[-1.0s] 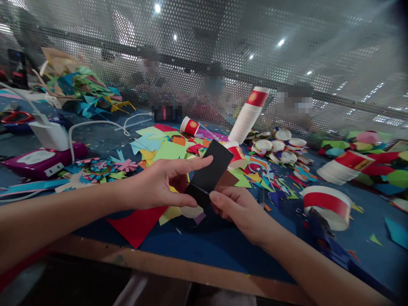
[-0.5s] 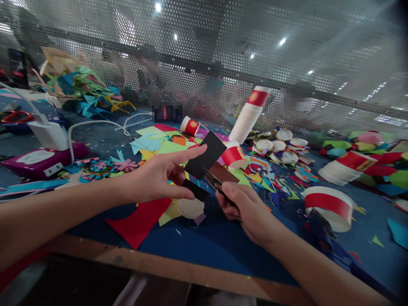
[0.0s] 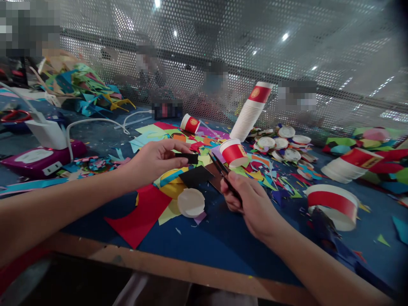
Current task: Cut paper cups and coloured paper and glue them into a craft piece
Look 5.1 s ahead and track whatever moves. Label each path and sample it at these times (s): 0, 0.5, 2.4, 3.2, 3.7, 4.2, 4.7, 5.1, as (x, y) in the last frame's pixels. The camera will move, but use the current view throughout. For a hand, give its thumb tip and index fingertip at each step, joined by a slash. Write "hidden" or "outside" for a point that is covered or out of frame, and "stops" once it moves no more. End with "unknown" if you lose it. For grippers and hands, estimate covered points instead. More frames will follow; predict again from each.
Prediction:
black paper piece: (195, 177) (195, 177) (198, 177) (224, 124) (228, 128) (222, 142) (228, 142) (237, 147)
small dark scissors: (226, 177) (215, 180) (250, 164) (251, 165) (242, 165) (253, 163) (250, 169) (243, 172)
narrow black paper strip: (187, 158) (198, 159) hidden (177, 161) stops
left hand: (190, 163)/(191, 155) (194, 163)/(193, 143) (193, 185)/(188, 171) (218, 126)/(213, 126) (220, 127)/(214, 134) (215, 134)/(213, 141) (221, 137)/(232, 132) (228, 142)/(231, 135)
right hand: (226, 168)/(226, 191) (217, 181)/(216, 201) (254, 158)/(241, 177) (257, 156)/(239, 176) (247, 160)/(232, 180) (256, 159)/(240, 176) (251, 160)/(236, 180) (245, 164)/(232, 188)

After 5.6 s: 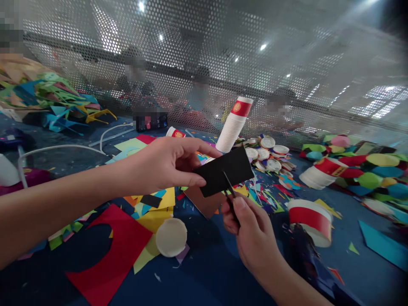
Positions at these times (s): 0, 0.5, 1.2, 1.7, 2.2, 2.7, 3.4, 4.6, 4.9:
black paper piece: (222, 172) (226, 178) (207, 171) (215, 178) (215, 176) (216, 179) (199, 150) (208, 185) (211, 196)
small dark scissors: (232, 196) (230, 199) (234, 191) (231, 200) (231, 200) (232, 196) (232, 191) (228, 205) (225, 206)
left hand: (207, 182)/(220, 158) (205, 187)/(221, 161) (205, 177)/(213, 156) (213, 182)/(206, 176) (216, 180)/(207, 175) (217, 183)/(210, 175) (206, 156)/(201, 152) (202, 188)/(200, 200) (203, 198)/(207, 215)
right hand: (232, 193)/(223, 213) (229, 198)/(222, 220) (238, 188)/(225, 205) (233, 191)/(222, 210) (233, 190)/(224, 211) (231, 193)/(226, 213) (235, 190)/(223, 207) (233, 197)/(218, 217) (228, 198)/(217, 218)

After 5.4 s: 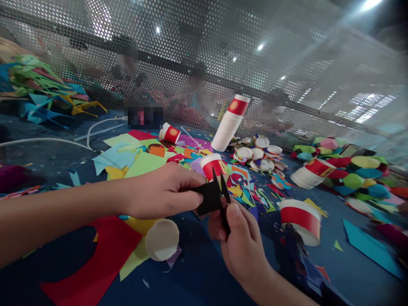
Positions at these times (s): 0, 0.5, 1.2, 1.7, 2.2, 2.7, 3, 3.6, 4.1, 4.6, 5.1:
black paper piece: (208, 197) (209, 192) (173, 219) (163, 233) (157, 238) (158, 238) (161, 239) (164, 245) (167, 227) (156, 195) (163, 205)
small dark scissors: (224, 202) (222, 201) (224, 194) (218, 206) (217, 212) (217, 212) (217, 212) (217, 212) (216, 205) (215, 198) (180, 213)
white paper cup base: (162, 240) (162, 240) (162, 240) (162, 240) (160, 243) (162, 242) (163, 243) (166, 247) (161, 223) stops
left hand: (200, 198)/(195, 212) (203, 193)/(195, 207) (166, 225)/(178, 209) (161, 236)/(165, 221) (146, 265)/(171, 204) (153, 254)/(170, 208) (150, 254)/(170, 210) (154, 261)/(170, 217) (158, 222)/(162, 230) (154, 198)/(147, 198) (163, 212)/(148, 211)
right hand: (227, 200)/(215, 222) (224, 199)/(216, 218) (220, 190)/(225, 211) (212, 203)/(212, 194) (166, 288)/(155, 252) (164, 279)/(156, 251) (180, 255)/(161, 250) (175, 244)/(173, 237) (173, 222)/(174, 216) (206, 201)/(211, 199) (178, 216)/(177, 216)

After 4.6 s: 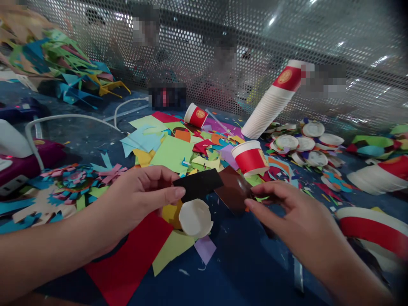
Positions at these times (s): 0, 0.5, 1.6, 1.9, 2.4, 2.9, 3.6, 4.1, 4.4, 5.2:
black paper piece: (190, 187) (201, 201) (204, 212) (204, 211) (197, 205) (196, 212) (184, 218) (190, 222) (192, 212) (189, 221)
small dark scissors: (260, 197) (226, 215) (226, 217) (227, 217) (258, 193) (253, 198) stops
left hand: (189, 191)/(179, 189) (204, 211)/(182, 205) (205, 218)/(182, 213) (206, 218)/(181, 213) (195, 205)/(192, 184) (198, 199)/(205, 206) (174, 219)/(192, 203) (186, 207)/(196, 199) (193, 217)/(201, 192) (189, 239)/(212, 189)
right hand: (245, 199)/(250, 196) (223, 218)/(215, 214) (218, 221)/(222, 234) (221, 216)/(225, 238) (247, 194)/(242, 191) (216, 251)/(201, 224) (199, 273)/(194, 233) (208, 261)/(197, 231) (197, 267)/(194, 232) (195, 294)/(188, 230)

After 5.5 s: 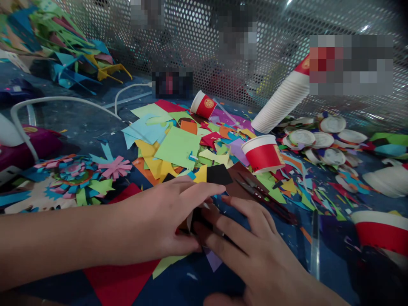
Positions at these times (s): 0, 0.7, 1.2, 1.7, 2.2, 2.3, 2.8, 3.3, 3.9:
black paper piece: (198, 220) (204, 223) (208, 221) (204, 216) (201, 211) (199, 202) (241, 190) (310, 219) (279, 276)
white paper cup base: (201, 222) (205, 226) (215, 232) (210, 236) stops
left hand: (197, 236)/(223, 190) (196, 237)/(221, 190) (206, 264)/(212, 214) (208, 229)/(207, 211) (209, 213)/(201, 209) (213, 199)/(201, 195) (252, 182)/(246, 180) (273, 171)/(276, 146) (189, 218)/(219, 185)
right hand: (201, 296)/(198, 229) (208, 300)/(204, 231) unknown

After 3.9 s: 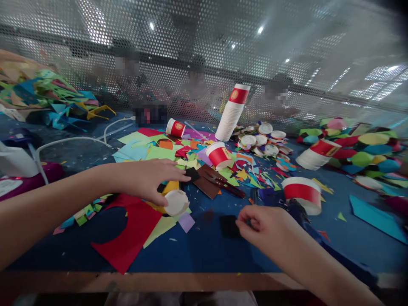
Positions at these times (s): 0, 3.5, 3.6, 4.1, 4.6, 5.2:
brown paper piece: (209, 182) (209, 182) (207, 181) (217, 162) (223, 162) (223, 152)
yellow paper with round cutout: hidden hidden (157, 159) (158, 161) (158, 160) (157, 139)
right hand: (243, 220)/(242, 231) (217, 201)/(219, 173) (207, 203)/(212, 179) (234, 168)/(231, 168) (239, 164)/(236, 164) (240, 161)/(234, 158)

